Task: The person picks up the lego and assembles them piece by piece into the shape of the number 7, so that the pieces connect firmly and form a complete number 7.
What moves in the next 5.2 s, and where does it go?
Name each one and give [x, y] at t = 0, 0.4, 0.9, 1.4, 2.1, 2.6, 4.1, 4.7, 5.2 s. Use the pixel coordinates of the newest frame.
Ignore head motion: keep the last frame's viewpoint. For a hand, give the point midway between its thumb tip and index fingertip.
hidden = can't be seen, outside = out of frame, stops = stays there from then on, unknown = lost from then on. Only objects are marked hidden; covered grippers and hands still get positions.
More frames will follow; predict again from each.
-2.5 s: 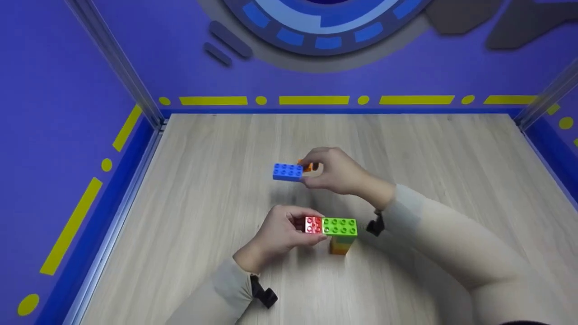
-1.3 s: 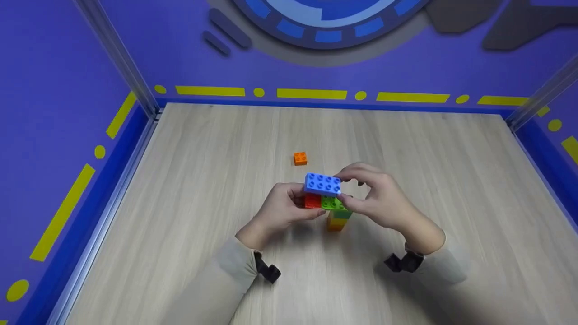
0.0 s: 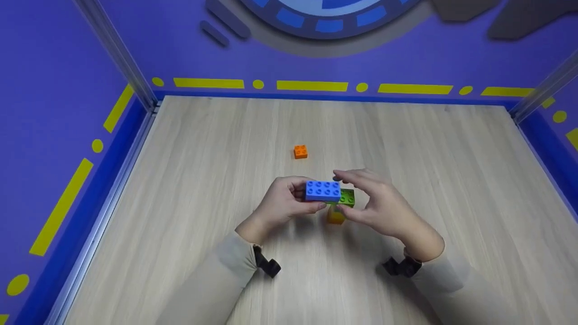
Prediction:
right hand: [336, 195] [330, 199] [330, 199] [331, 199] [329, 199] [329, 199] [339, 176] [320, 141] [304, 156]

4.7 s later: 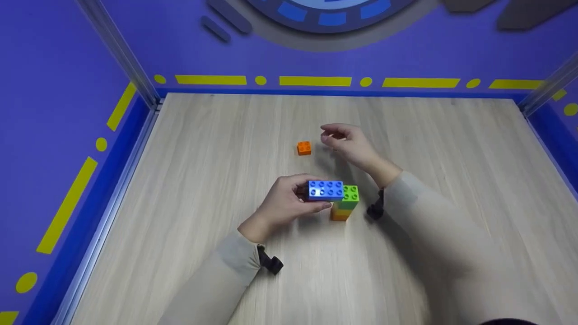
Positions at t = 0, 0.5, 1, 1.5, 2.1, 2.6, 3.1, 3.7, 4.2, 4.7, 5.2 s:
small orange lego brick: [303, 147] [304, 149] [311, 146] [332, 146] [355, 176] [353, 189] [353, 189] [353, 190] [353, 190] [354, 188] [358, 182]
left hand: [331, 198] [331, 199] [331, 199] [330, 199] [330, 198] [331, 199] [332, 199] [332, 199] [332, 198] [329, 195] [323, 185]
right hand: [324, 137] [308, 153] [315, 150] [336, 150] [358, 179] [356, 192] [352, 189] [350, 192] [352, 193] [354, 191] [358, 185]

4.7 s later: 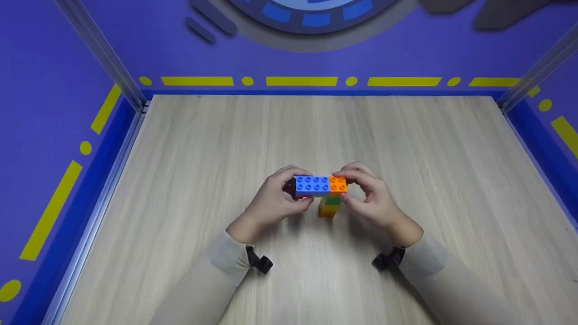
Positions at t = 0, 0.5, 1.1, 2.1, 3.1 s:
long blue lego brick: [312, 185] [316, 177] [315, 156] [313, 135] [312, 132]
small orange lego brick: [338, 185] [341, 179] [339, 157] [333, 135] [330, 133]
small red lego brick: hidden [306, 188] [307, 166] [307, 141] [306, 140]
green, yellow and orange lego stack: [331, 203] [332, 199] [335, 183] [332, 163] [330, 158]
left hand: [316, 193] [310, 183] [307, 164] [303, 144] [303, 148]
right hand: [340, 189] [343, 182] [348, 164] [342, 149] [340, 148]

